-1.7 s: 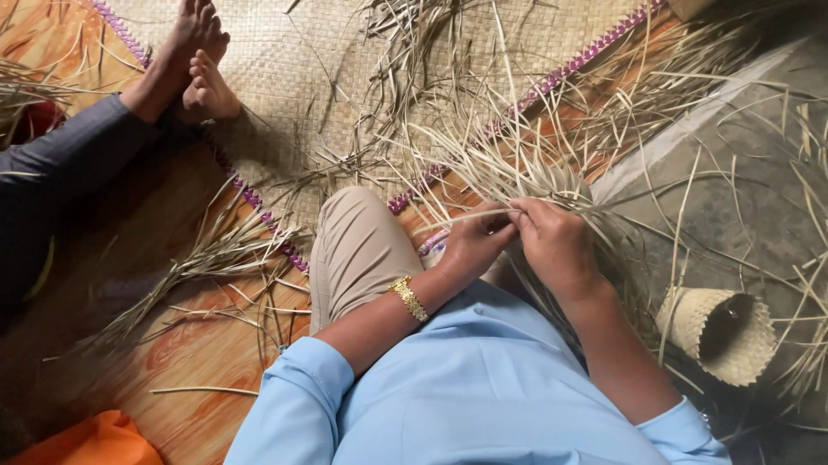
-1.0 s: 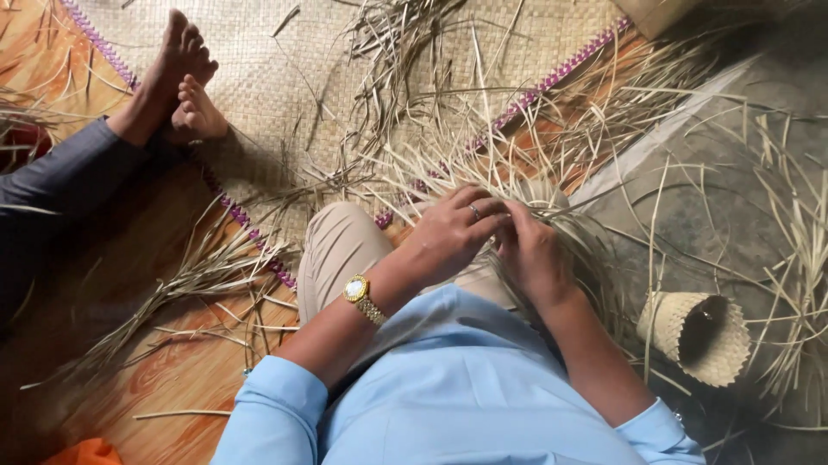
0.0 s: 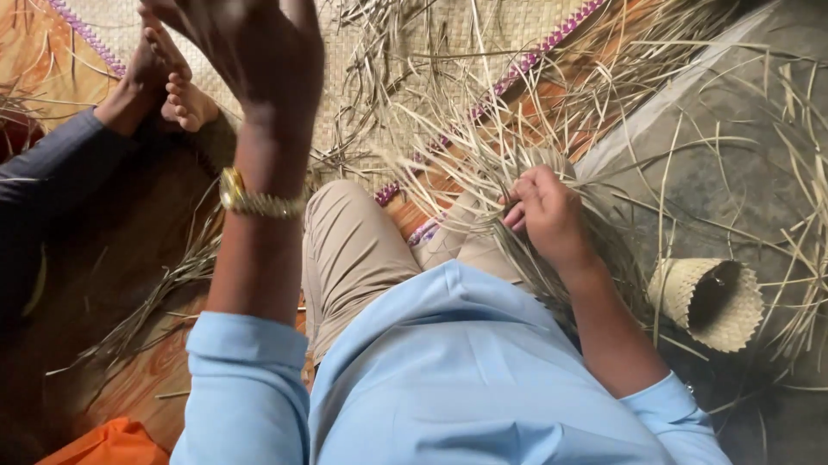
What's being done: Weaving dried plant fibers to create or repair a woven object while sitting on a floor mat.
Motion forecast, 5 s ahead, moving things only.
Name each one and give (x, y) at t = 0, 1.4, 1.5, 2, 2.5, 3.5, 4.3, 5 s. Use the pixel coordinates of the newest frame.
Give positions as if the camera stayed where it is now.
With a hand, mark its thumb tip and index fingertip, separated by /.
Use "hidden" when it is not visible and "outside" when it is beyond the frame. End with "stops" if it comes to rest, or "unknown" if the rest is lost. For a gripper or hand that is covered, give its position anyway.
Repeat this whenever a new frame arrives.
unfinished straw weaving with loose strands: (515, 196) (518, 183) (517, 184) (515, 181) (507, 179) (517, 180) stops
right hand: (522, 185)/(517, 189) (523, 197)/(528, 201) (524, 196)/(528, 197) (522, 192)/(519, 189) (521, 192)/(526, 190) (527, 206)/(528, 195) (520, 205)/(523, 202) (519, 205)/(524, 205)

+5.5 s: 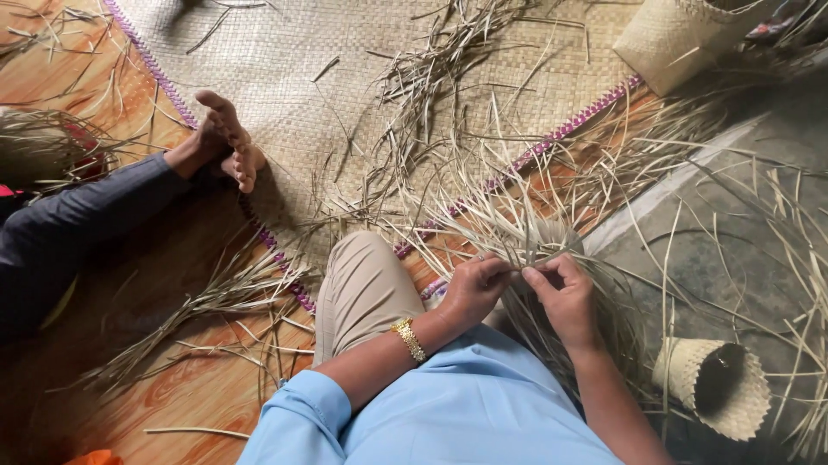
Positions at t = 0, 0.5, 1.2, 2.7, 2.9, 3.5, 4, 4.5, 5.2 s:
small woven basket with zigzag rim: (715, 385) (715, 385) (715, 385) (674, 370) (672, 369) (690, 374) (681, 373) (674, 364) (678, 364)
thin metal-framed eyeglasses: hidden hidden hidden (690, 364) (690, 364) (701, 373) (710, 380) (698, 376) (702, 379)
left hand: (516, 278)/(513, 277) (514, 274)/(510, 273) (518, 279)/(509, 277) (499, 256)/(494, 262) (496, 257)/(494, 260) (496, 256)/(493, 260) stops
right hand: (526, 272)/(537, 273) (533, 265)/(540, 252) (521, 268)/(524, 261) (710, 399)/(731, 394) (709, 395)/(728, 393) (691, 375)/(710, 368) (712, 386)/(724, 390) (705, 385)/(716, 384) (716, 392)/(725, 398)

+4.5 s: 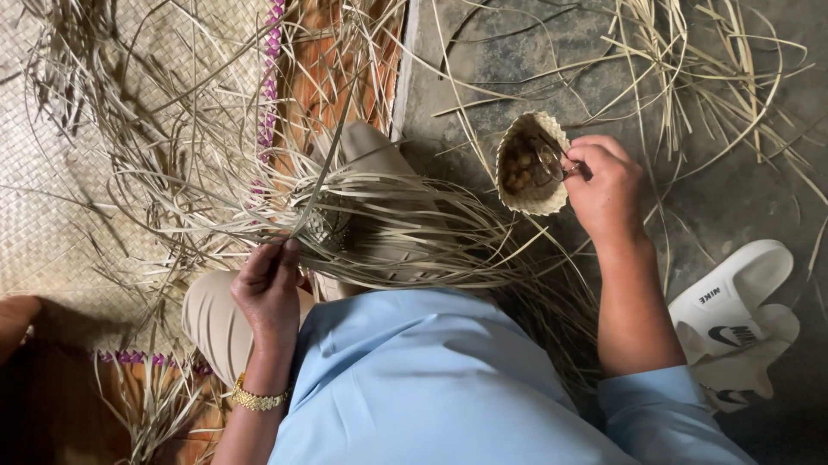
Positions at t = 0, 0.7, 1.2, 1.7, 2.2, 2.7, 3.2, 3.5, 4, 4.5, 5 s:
small woven basket with zigzag rim: (533, 164) (525, 166) (522, 169) (531, 168) (536, 170) (522, 166) (524, 177) (535, 165) (528, 170) (460, 200) (460, 200)
thin metal-framed eyeglasses: (554, 161) (555, 164) (563, 162) (584, 159) (548, 185) (540, 184) (581, 160) hidden hidden hidden hidden
left hand: (290, 241)/(288, 243) (288, 241)/(287, 243) (288, 242)/(286, 243) (290, 247)/(288, 244) (287, 245)/(286, 246) (287, 244)/(286, 246) (308, 248)/(303, 241) (305, 247)/(303, 242) (306, 246)/(304, 236) (300, 243)/(299, 234) (309, 241)/(310, 232)
right hand: (565, 163)/(569, 157) (573, 165)/(580, 167) (579, 161)/(583, 160) (597, 159)/(602, 149) (570, 188)/(551, 182) (551, 167)/(534, 175) (576, 154)/(582, 148) (600, 135)/(586, 123) (606, 114)/(610, 115) (620, 100)/(619, 81) (355, 220)/(329, 203)

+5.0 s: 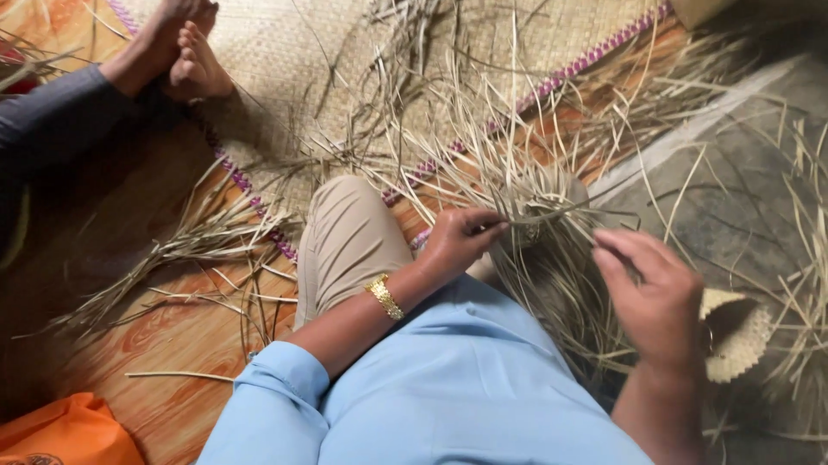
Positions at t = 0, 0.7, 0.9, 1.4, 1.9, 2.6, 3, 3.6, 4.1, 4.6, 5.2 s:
unfinished straw weaving with loose strands: (530, 225) (516, 215) (517, 212) (513, 210) (515, 210) (514, 210) (518, 209) (518, 214) (518, 213) (511, 206) (529, 211)
right hand: (600, 257)/(602, 232) (521, 223)/(521, 216) (515, 224)/(519, 209) (518, 233)/(518, 209) (517, 227)/(519, 212) (523, 221)/(523, 215) (524, 220)/(526, 211) (520, 226)/(521, 224) (522, 233)/(521, 228) (525, 220)/(517, 216) (536, 211)/(539, 206)

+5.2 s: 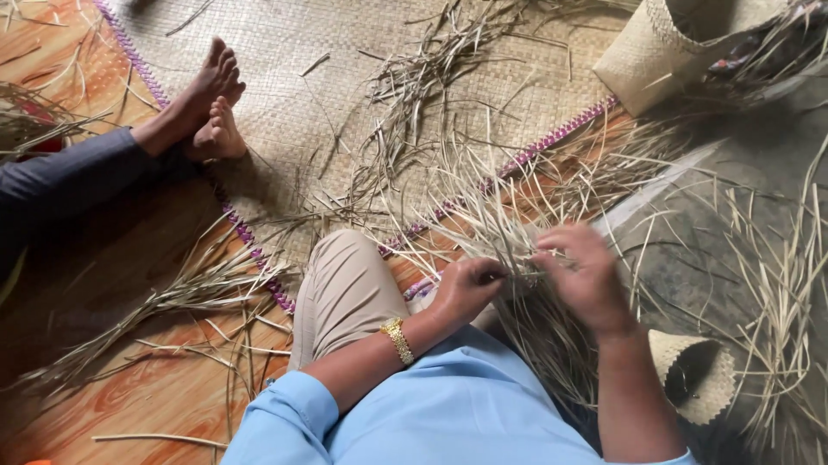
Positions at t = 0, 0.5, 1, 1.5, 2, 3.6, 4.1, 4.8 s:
unfinished straw weaving with loose strands: (520, 261) (513, 261) (509, 256) (505, 253) (502, 250) (524, 270) (516, 262) (533, 266)
left hand: (506, 284)/(507, 274) (503, 275)/(505, 267) (498, 278)/(501, 269) (492, 265)/(493, 254) (498, 274)/(498, 261) (508, 284)/(510, 276) (510, 287)/(514, 279) (505, 277)/(511, 267)
right hand: (531, 259)/(534, 254) (520, 267)/(521, 261) (523, 277)/(520, 270) (514, 280)/(513, 269) (500, 264)/(500, 256) (770, 269)/(763, 256) (509, 290)/(514, 285) (611, 320)/(617, 312)

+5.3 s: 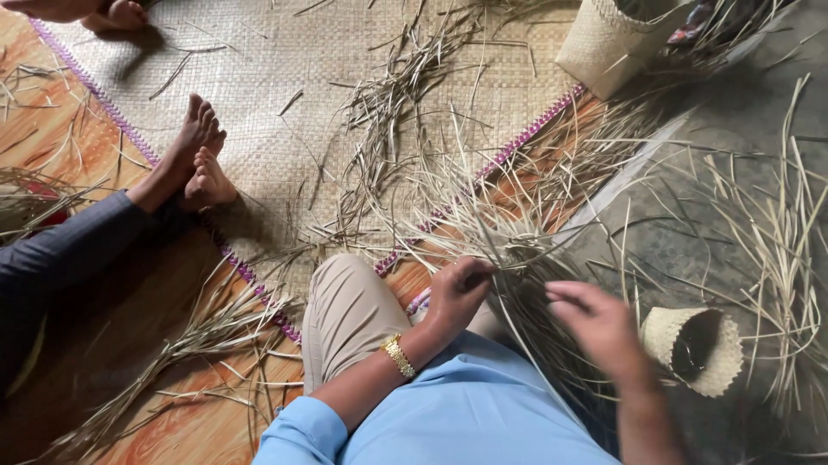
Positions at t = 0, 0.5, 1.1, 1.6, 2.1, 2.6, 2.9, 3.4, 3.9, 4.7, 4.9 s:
unfinished straw weaving with loose strands: (512, 262) (494, 267) (506, 268) (504, 272) (510, 273) (510, 274) (516, 276) (505, 270) (493, 265) stops
left hand: (492, 283)/(496, 269) (481, 276)/(487, 268) (494, 286)/(500, 280) (492, 292)/(500, 287) (493, 302)/(498, 295) (499, 302)/(506, 294) (503, 303)/(511, 293) (499, 292)/(505, 288) (481, 291)/(486, 287) (484, 288)/(485, 277) (483, 286)/(486, 277)
right hand: (555, 308)/(553, 290) (509, 284)/(506, 269) (509, 283)/(503, 276) (504, 284)/(508, 285) (513, 295)/(511, 287) (516, 291)/(522, 290) (517, 288)/(524, 286) (510, 283)/(514, 285) (493, 288)/(495, 286) (493, 271)/(494, 262) (492, 269)/(497, 258)

